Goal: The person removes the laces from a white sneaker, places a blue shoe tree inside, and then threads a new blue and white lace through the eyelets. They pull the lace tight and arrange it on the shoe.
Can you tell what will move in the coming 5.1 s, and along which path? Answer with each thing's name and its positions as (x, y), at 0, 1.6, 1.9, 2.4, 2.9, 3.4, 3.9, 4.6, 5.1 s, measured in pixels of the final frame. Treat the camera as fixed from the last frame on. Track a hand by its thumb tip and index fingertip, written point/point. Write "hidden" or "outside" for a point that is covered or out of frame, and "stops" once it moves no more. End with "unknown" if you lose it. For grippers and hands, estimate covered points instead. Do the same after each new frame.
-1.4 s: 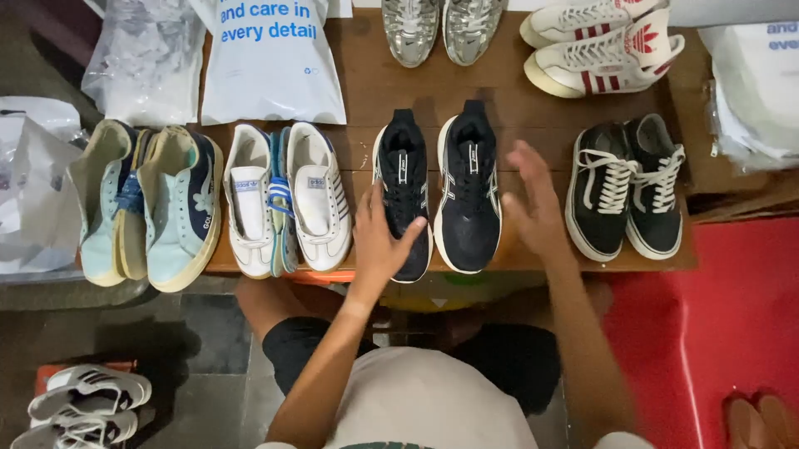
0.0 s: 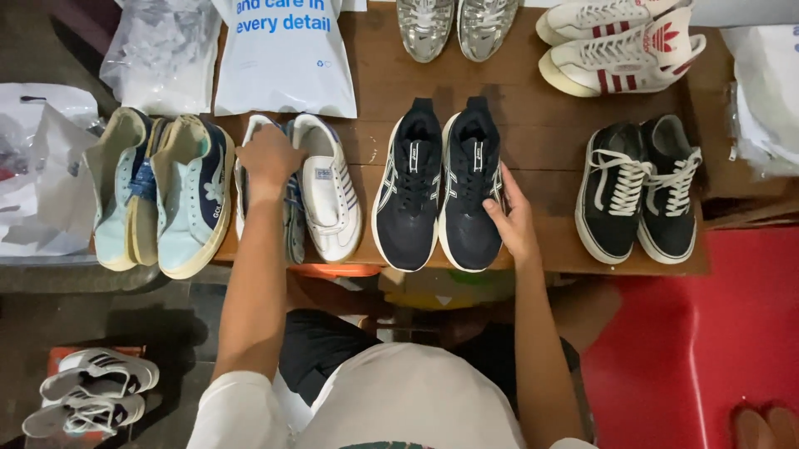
black running shoe: (408, 187) (257, 194) stops
black running shoe: (472, 187) (318, 188) stops
white sneaker with blue heel: (253, 187) hidden (98, 154) (420, 172) (435, 169) (425, 168) (426, 169) (421, 172) (422, 175)
white sneaker with blue heel: (327, 187) (112, 225) (263, 200) (487, 197) (485, 180) stops
blue and grey insole: (296, 206) hidden (153, 163) (445, 205) (457, 179) stops
blue and grey insole: (290, 208) hidden hidden (436, 204) (450, 178) stops
blue and white shoelaces: (293, 197) hidden hidden (449, 199) (457, 173) stops
left hand: (305, 148)/(278, 150) outside (203, 179)/(163, 110) (480, 141)/(461, 139) (432, 142)/(428, 108) (377, 185)/(347, 157) (392, 189)/(369, 157) (432, 218)/(405, 179) (437, 206)/(405, 164)
right hand: (481, 198)/(498, 161) (320, 200)/(344, 161) (348, 218)/(363, 175) (534, 237)/(545, 211) (476, 232)/(508, 199) (462, 236)/(506, 199) (461, 234)/(506, 196) (459, 240)/(505, 192) (456, 243)/(505, 192)

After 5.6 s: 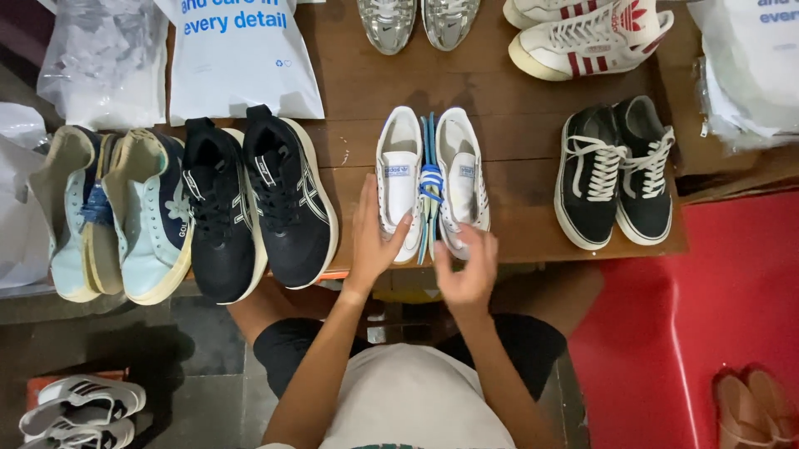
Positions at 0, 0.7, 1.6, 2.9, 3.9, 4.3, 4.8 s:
white sneaker with blue heel: (399, 181) (400, 183) (402, 182) (390, 169) (396, 159) (394, 147) (399, 139)
white sneaker with blue heel: (461, 178) (461, 178) (461, 178) (445, 177) (448, 167) (441, 160) (445, 154)
blue and grey insole: (432, 186) (467, 171) (533, 196) (533, 196) (533, 196) (533, 196) (518, 183)
blue and grey insole: (426, 186) (458, 172) (543, 177) hidden hidden hidden hidden
blue and white shoelaces: (431, 182) (467, 174) (536, 195) (536, 195) (536, 195) (536, 195) (515, 181)
left hand: (412, 215)/(375, 173) (400, 211)/(370, 176) (414, 233)/(368, 191) (438, 235)/(392, 194) (411, 221)/(370, 190) (386, 206)/(356, 178) (392, 195)/(360, 168)
right hand: (436, 244)/(455, 225) (470, 243)/(479, 217) (556, 237)/(590, 221) (453, 153)/(462, 157) (481, 168)/(501, 157) (399, 233)/(470, 171) (499, 204)/(539, 177)

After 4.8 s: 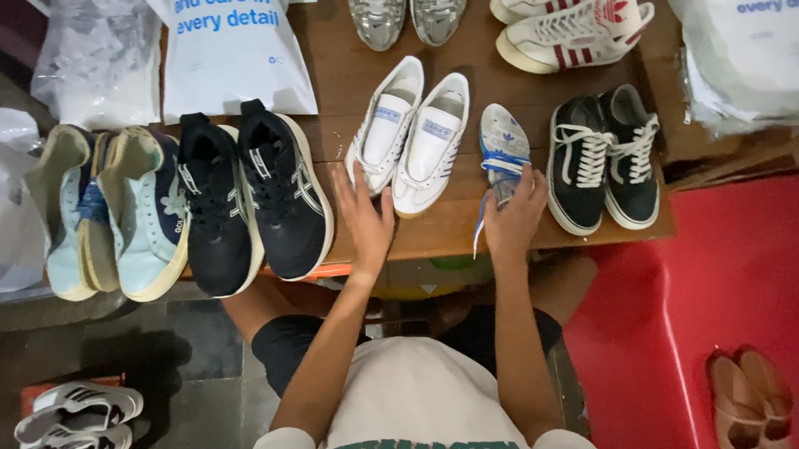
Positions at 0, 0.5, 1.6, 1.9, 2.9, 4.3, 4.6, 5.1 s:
blue and grey insole: (504, 162) (506, 156) (405, 184) (403, 162) (387, 189) (383, 176) (390, 166) (404, 186)
blue and grey insole: hidden hidden (389, 184) (391, 164) (376, 182) (379, 179) (381, 177) (379, 187)
blue and white shoelaces: (503, 165) (506, 162) (386, 170) (387, 156) (369, 182) (355, 171) (364, 172) (401, 188)
left hand: (384, 186)/(352, 160) (401, 196)/(383, 167) (347, 121)/(299, 99) (346, 122)/(295, 128) (329, 142)/(276, 145) (310, 145)/(280, 145) (317, 146)/(282, 152) (378, 157)/(297, 162)
right hand: (490, 194)/(528, 165) (499, 195)/(529, 169) (490, 196)/(472, 225) (429, 216)/(432, 177) (391, 245)/(396, 197) (547, 65)/(568, 93) (486, 178)/(479, 167) (390, 231)/(385, 202)

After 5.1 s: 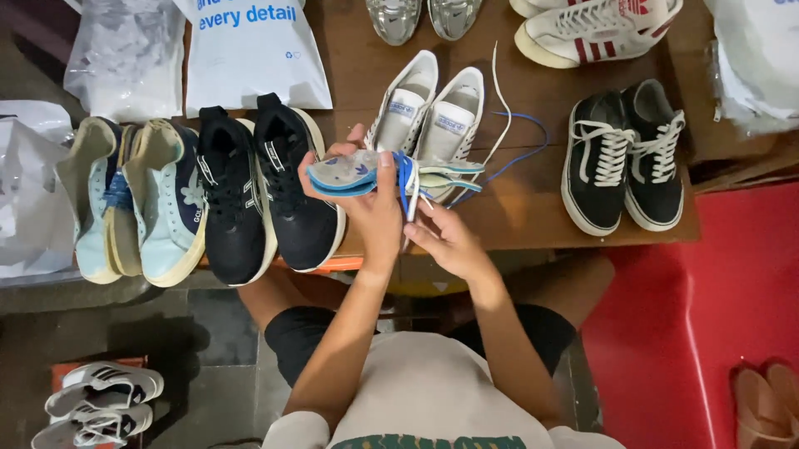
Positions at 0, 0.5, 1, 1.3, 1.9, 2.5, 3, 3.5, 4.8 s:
white sneaker with blue heel: (402, 116) (402, 116) (402, 116) (402, 116) (402, 116) (402, 116) (402, 116) (402, 116) (401, 149)
blue and grey insole: (390, 170) (390, 179) (387, 169) (352, 173) (342, 170) (303, 181) (321, 176) (365, 198) (527, 141)
blue and grey insole: (390, 182) (389, 192) (387, 184) (353, 187) (344, 182) (308, 193) (324, 194) (363, 212) (510, 156)
blue and white shoelaces: (407, 181) (451, 189) (419, 194) (428, 170) (490, 178) (528, 124) (558, 81) (525, 110) (525, 110)
left hand: (389, 151)/(308, 155) (372, 156)/(300, 137) (359, 161)/(291, 168) (356, 161)/(269, 166) (285, 167)/(235, 174) (279, 174)/(203, 189) (293, 166)/(215, 171) (362, 173)/(308, 129) (420, 213)/(374, 162)
right hand: (400, 226)/(396, 197) (520, 150)/(511, 164) (402, 246)/(398, 212) (457, 218)/(452, 222) (551, 139)/(542, 164) unknown

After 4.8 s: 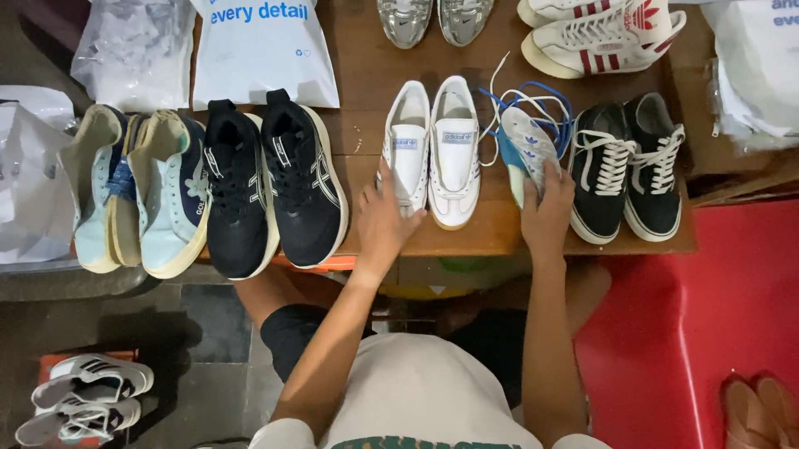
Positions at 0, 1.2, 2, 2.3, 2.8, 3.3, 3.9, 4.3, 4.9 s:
white sneaker with blue heel: (406, 150) (402, 160) (404, 160) (405, 158) (398, 164) (390, 180) stops
blue and grey insole: (531, 147) (659, 90) (485, 190) (486, 191) (480, 191) (451, 136) (415, 112) (405, 148) (401, 148)
blue and grey insole: (513, 162) (513, 189) stops
left hand: (423, 214)/(379, 161) (509, 223)/(518, 193) (419, 170)/(423, 140) (408, 182)/(406, 176) (387, 228)/(400, 213) (375, 242)/(388, 226) stops
right hand: (530, 178)/(547, 161) (625, 132)/(655, 96) (461, 208)/(461, 207) (462, 208)/(461, 208) (462, 202)/(459, 209) (468, 164)/(461, 105) (417, 118)/(396, 128) (403, 190)/(377, 169) (406, 103)/(401, 94)

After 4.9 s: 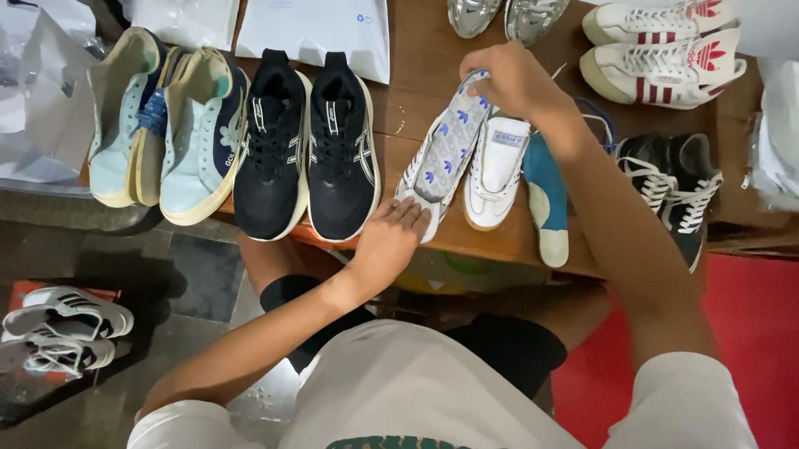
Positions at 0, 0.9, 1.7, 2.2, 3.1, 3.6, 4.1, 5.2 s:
white sneaker with blue heel: (433, 171) (433, 167) (430, 155) (431, 159) stops
blue and grey insole: (452, 137) (442, 158) (438, 145) (436, 156) (437, 158) (440, 154) stops
left hand: (412, 225)/(426, 210) (420, 222)/(431, 214) (427, 223)/(430, 221) stops
right hand: (469, 92)/(465, 81) (448, 124)/(449, 118) (434, 163)/(431, 149) (451, 121)/(442, 114) (437, 143)/(432, 130) (436, 136)/(430, 120) (454, 112)/(462, 94) (435, 154)/(437, 133)

